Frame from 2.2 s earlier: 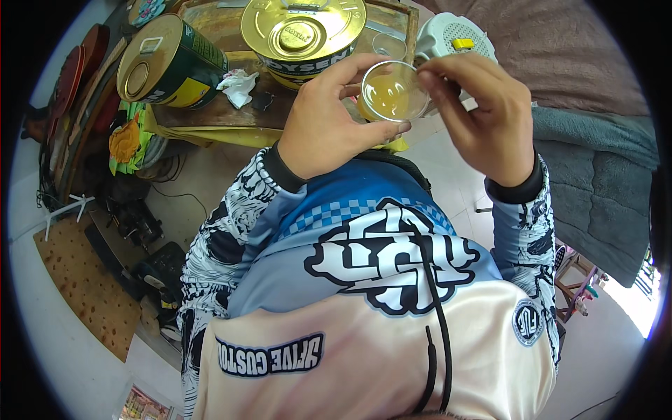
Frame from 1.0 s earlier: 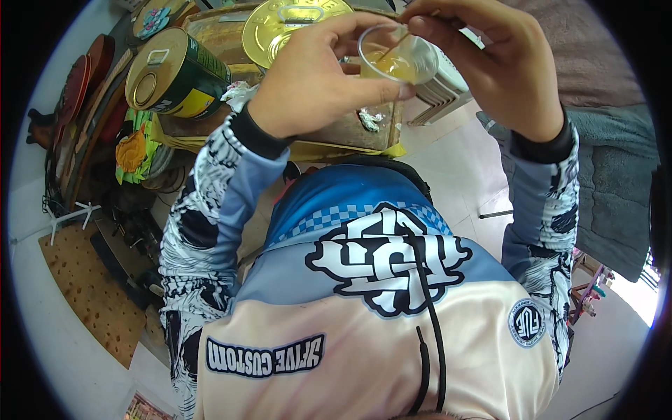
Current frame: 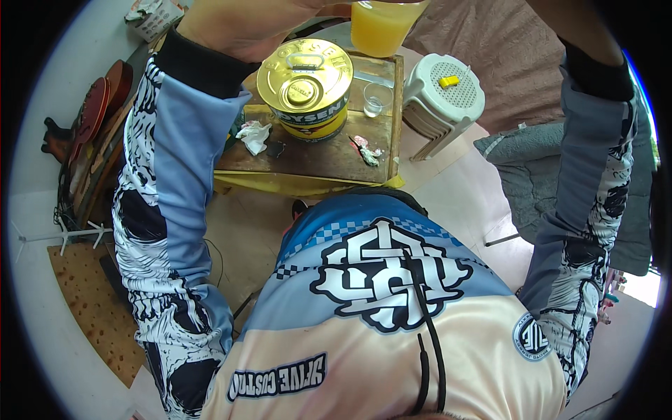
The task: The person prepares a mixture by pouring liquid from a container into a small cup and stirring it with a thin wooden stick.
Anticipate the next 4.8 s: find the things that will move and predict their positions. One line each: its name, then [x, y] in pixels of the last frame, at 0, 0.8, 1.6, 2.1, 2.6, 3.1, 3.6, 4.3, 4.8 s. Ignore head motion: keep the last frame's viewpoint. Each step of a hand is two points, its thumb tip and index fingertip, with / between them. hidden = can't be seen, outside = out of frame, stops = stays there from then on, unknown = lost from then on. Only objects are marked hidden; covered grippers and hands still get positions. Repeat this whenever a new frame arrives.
plastic cup of amber liquid: [385, 21] [392, 23] [397, 89] [403, 85] [407, 85] [398, 106] [396, 107] [398, 106] [364, 147]
thin wooden stick: hidden hidden [468, 30] [480, 29] [493, 29] [420, 102] [500, 58] [486, 71] [369, 138]
left hand: outside [445, 11]/outside [401, 126]/[396, 55] [412, 126]/[405, 48] [415, 128]/[410, 49] [405, 147]/[395, 69] [403, 148]/[392, 73] [404, 148]/[394, 72] [373, 169]/[360, 124]

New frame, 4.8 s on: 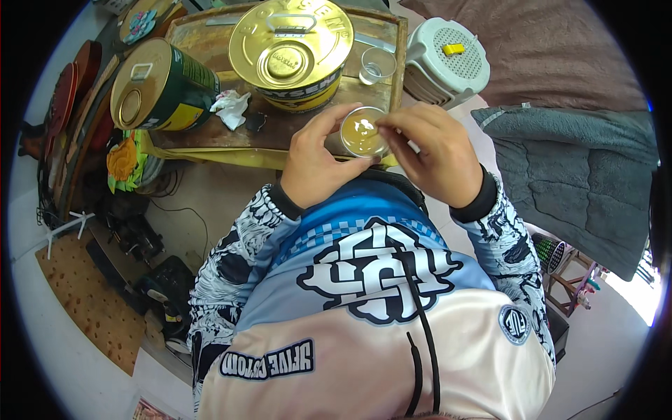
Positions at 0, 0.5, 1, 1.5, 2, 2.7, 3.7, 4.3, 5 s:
plastic cup of amber liquid: [364, 132] [348, 135] [345, 135] stops
thin wooden stick: [374, 129] [356, 124] [345, 131] [355, 132] hidden hidden [345, 128] [350, 123] [345, 125]
left hand: [374, 157]/[362, 107] [355, 153]/[341, 114] [357, 152]/[340, 115] [358, 151]/[342, 113] [360, 150]/[345, 111] [349, 147]/[341, 111] [353, 148]/[339, 111] stops
right hand: [386, 136]/[381, 120] [365, 140]/[360, 129] [359, 135]/[355, 127] [361, 131]/[357, 123] [362, 128]/[361, 123] [359, 128]/[355, 122] stops

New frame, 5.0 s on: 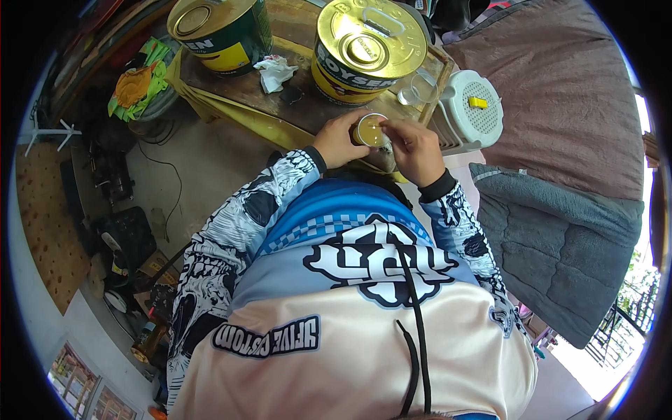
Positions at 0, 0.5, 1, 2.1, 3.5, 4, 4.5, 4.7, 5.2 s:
thin wooden stick: [378, 126] [377, 135] [384, 128] [424, 128] [377, 126] [379, 135] [377, 131] [383, 133] [374, 127]
right hand: [388, 135]/[386, 128] [389, 135]/[387, 128] [400, 125]/[399, 123] [466, 133]/[459, 127] [392, 132]/[388, 125] [391, 136]/[388, 128] stops

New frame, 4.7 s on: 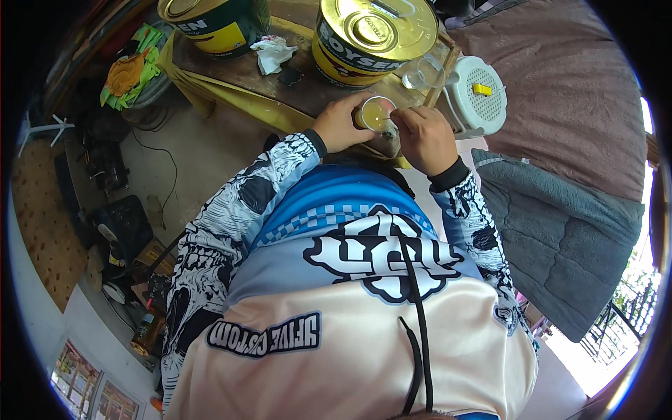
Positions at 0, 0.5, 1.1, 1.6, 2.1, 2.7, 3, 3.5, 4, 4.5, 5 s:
plastic cup of amber liquid: [375, 114] [374, 115] [376, 116] [413, 130] [469, 149] [484, 160] [481, 155] [480, 155] [479, 156] stops
thin wooden stick: [387, 117] [379, 111] [383, 119] [431, 123] [505, 156] [528, 158] [527, 156] [505, 177] [507, 156] [515, 161] [500, 186]
left hand: [375, 134]/[374, 96] [376, 136]/[375, 96] [376, 138]/[378, 98] [409, 155]/[422, 105] [460, 181]/[481, 118] [474, 188]/[499, 131] [473, 186]/[496, 125] unknown
right hand: [398, 122]/[395, 116] [393, 122]/[393, 115] [394, 123]/[395, 116] [448, 138]/[452, 133] [520, 167]/[527, 160] [563, 186]/[568, 167] [558, 177]/[564, 162] [538, 179]/[541, 169] [533, 180]/[537, 169] [534, 186]/[538, 175] [533, 188]/[539, 180]

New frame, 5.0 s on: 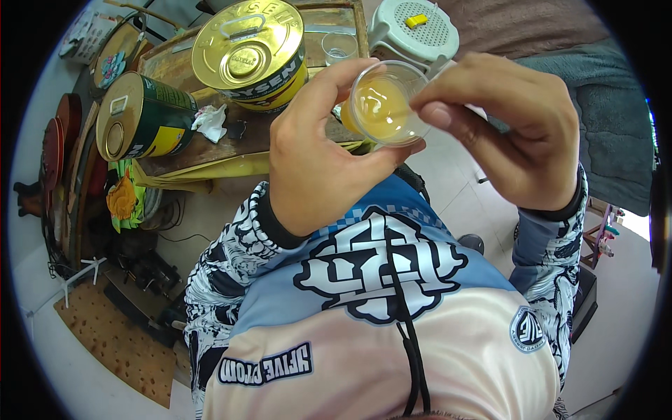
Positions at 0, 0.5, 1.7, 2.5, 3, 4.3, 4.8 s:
plastic cup of amber liquid: [385, 103] [376, 103] [301, 124] [351, 108] [373, 108] [379, 93] [378, 90]
thin wooden stick: [402, 115] [392, 119] [321, 104] [387, 96] [412, 101] [418, 88] [416, 86]
plastic cup of clear liquid: [339, 49] [339, 49] [329, 53] [430, 18] [439, 32] [411, 35] [406, 33]
left hand: [394, 142]/[371, 63] [386, 141]/[359, 67] [318, 146]/[282, 104] [359, 145]/[336, 77] [379, 149]/[364, 75] [387, 137]/[363, 54] [385, 137]/[361, 51]
right hand: [446, 88]/[442, 75] [425, 108]/[417, 96] [323, 72]/[330, 39] [444, 53]/outside [442, 83]/outside [436, 71]/[380, 3] [435, 72]/[378, 5]

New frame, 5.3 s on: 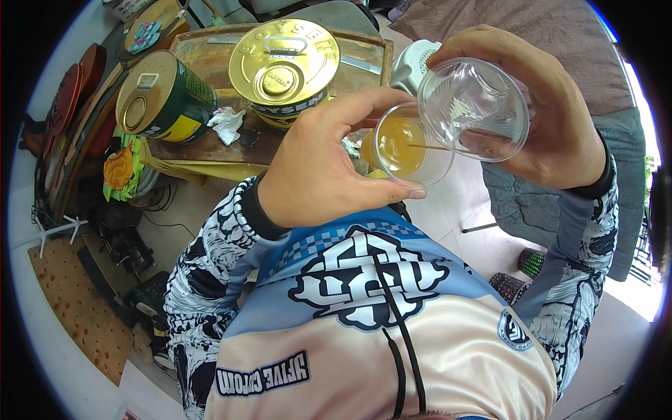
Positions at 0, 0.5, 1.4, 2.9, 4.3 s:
plastic cup of amber liquid: [407, 145] [409, 143] hidden [365, 157] [419, 150]
thin wooden stick: [447, 150] [448, 148] hidden [392, 147] [426, 149]
plastic cup of clear liquid: [471, 107] [473, 104] [480, 87] [406, 60] [373, 77]
right hand: [476, 139]/[442, 55] [478, 136]/[445, 52] [487, 123]/[449, 43] [395, 76]/[395, 44] [439, 160]/[440, 151]

